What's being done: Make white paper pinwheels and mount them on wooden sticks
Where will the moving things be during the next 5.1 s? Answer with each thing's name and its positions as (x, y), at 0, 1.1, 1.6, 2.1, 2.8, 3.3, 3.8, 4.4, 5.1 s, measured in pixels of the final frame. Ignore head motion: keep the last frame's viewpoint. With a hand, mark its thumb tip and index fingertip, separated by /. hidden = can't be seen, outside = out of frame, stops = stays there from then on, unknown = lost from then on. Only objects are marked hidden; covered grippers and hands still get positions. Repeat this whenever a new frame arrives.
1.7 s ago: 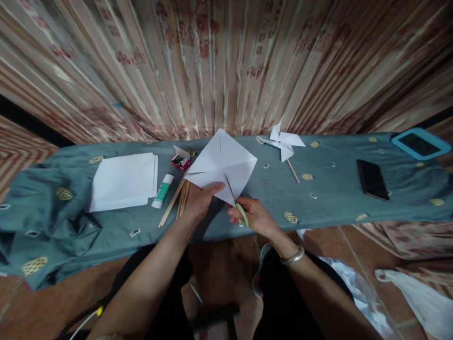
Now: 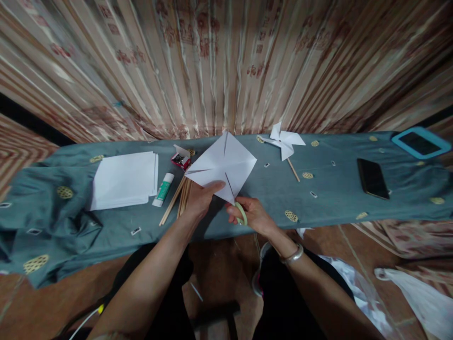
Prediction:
white paper square with diagonal slits: (223, 167) (243, 207) (248, 179) (209, 166) (205, 158) (204, 161) (202, 162) stops
green-handled scissors: (236, 202) (281, 194) (289, 182) (248, 175) (237, 207) (232, 209) stops
left hand: (225, 182)/(217, 171) (240, 226)/(233, 210) (219, 197)/(232, 188) (212, 181)/(204, 172) (209, 169)/(202, 165) (207, 173)/(201, 164) (207, 173)/(198, 160) (206, 174)/(198, 165) (203, 174)/(198, 167)
right hand: (223, 212)/(229, 213) (268, 207)/(266, 194) (269, 184)/(274, 180) (231, 178)/(235, 178) (228, 216)/(225, 214) (223, 219)/(222, 218) (222, 219)/(222, 219) (221, 222)/(223, 219) (219, 224)/(221, 220)

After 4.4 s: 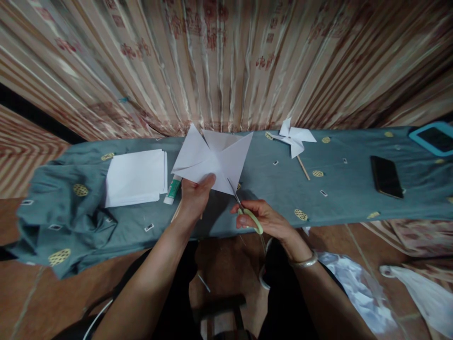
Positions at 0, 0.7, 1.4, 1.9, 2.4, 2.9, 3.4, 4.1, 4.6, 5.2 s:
white paper square with diagonal slits: (214, 160) (212, 159) (216, 162) (216, 163) (217, 164) (219, 165) (222, 168) stops

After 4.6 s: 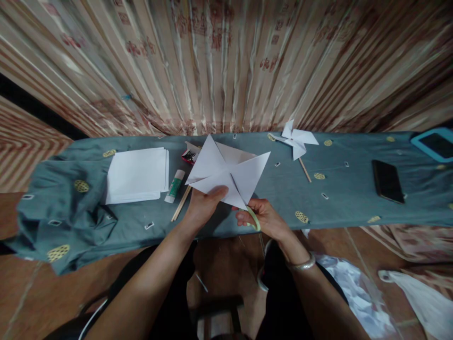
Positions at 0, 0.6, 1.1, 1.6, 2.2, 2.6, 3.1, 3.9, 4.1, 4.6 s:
white paper square with diagonal slits: (228, 170) (227, 170) (224, 171) (231, 177) (239, 186) stops
green-handled scissors: (246, 206) (244, 206) (246, 211) (285, 187) (287, 182) stops
left hand: (228, 188)/(224, 181) (226, 188)/(223, 182) (225, 187)/(220, 178) (235, 190)/(229, 179) (229, 200)/(213, 171) (236, 214)/(241, 199) (239, 214)/(243, 195) (162, 176)/(165, 179) (173, 180)/(175, 178) (178, 189)/(176, 175)
right hand: (233, 217)/(234, 216) (233, 217)/(237, 216) (237, 223)/(238, 220) (284, 196)/(295, 184) (287, 186)/(283, 180) (243, 196)/(240, 183) (247, 194)/(243, 182) (250, 190)/(250, 177) stops

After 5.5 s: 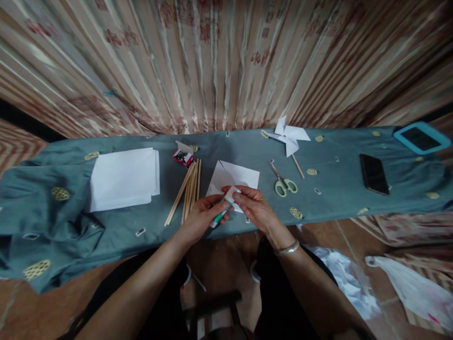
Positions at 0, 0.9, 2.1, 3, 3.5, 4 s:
green and white glue stick: (222, 212) (238, 195) (253, 178) (245, 181) (242, 185) (242, 187)
white glue stick cap: (231, 195) hidden hidden (269, 183) stops
left hand: (232, 204)/(233, 203) (240, 196)/(235, 187) (242, 211)/(243, 192) (242, 213)/(241, 193) stops
right hand: (232, 195)/(225, 192) (267, 182)/(266, 172) (252, 181)/(255, 174) (240, 185)/(242, 178) (238, 189)/(237, 181) (239, 193)/(238, 184)

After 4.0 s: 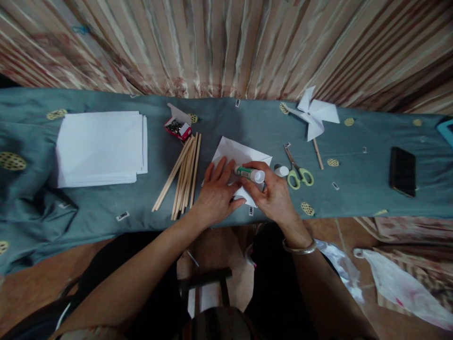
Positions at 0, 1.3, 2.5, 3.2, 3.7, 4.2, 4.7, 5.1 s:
green and white glue stick: (250, 174) (254, 170) (262, 167) (243, 167) (235, 173) (232, 180) (232, 183) (229, 188)
white glue stick cap: (283, 172) (283, 172) (283, 172) (283, 172) (276, 170) (267, 175) (267, 179) (257, 185)
left hand: (244, 202)/(242, 181) (244, 203)/(244, 182) (244, 203)/(246, 179) (249, 175)/(248, 170) (240, 184)/(237, 170) (243, 186)/(241, 174) (243, 189)/(243, 176) (241, 192)/(244, 182)
right hand: (244, 180)/(244, 169) (249, 175)/(249, 165) (258, 167)/(259, 163) (255, 174)/(247, 170) (275, 172)/(273, 162) (263, 181)/(261, 168) (263, 185)/(261, 170) (255, 193)/(253, 179)

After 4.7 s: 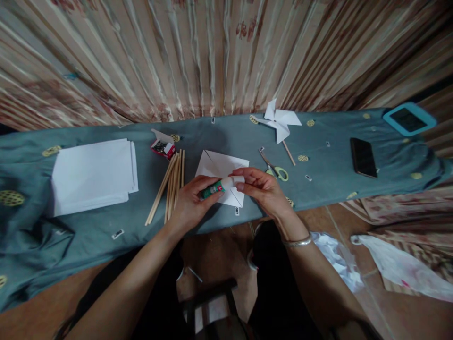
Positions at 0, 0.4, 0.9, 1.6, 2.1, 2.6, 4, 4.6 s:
green and white glue stick: (214, 189) (212, 194) (207, 196) (166, 194) (140, 192) stops
white glue stick cap: (239, 180) (233, 187) (222, 192) (181, 185) (156, 180) stops
left hand: (223, 192)/(223, 182) (222, 195)/(224, 186) (215, 199)/(217, 189) (172, 188)/(168, 176) (221, 202)/(221, 198) (219, 199)/(219, 200) (221, 198)/(223, 196) (220, 198)/(223, 196)
right hand: (236, 186)/(234, 174) (232, 193)/(229, 182) (218, 197)/(217, 185) (240, 190)/(229, 186) (241, 188)/(231, 186) (234, 193)/(232, 191) (229, 184)/(226, 186) (226, 184)/(217, 180)

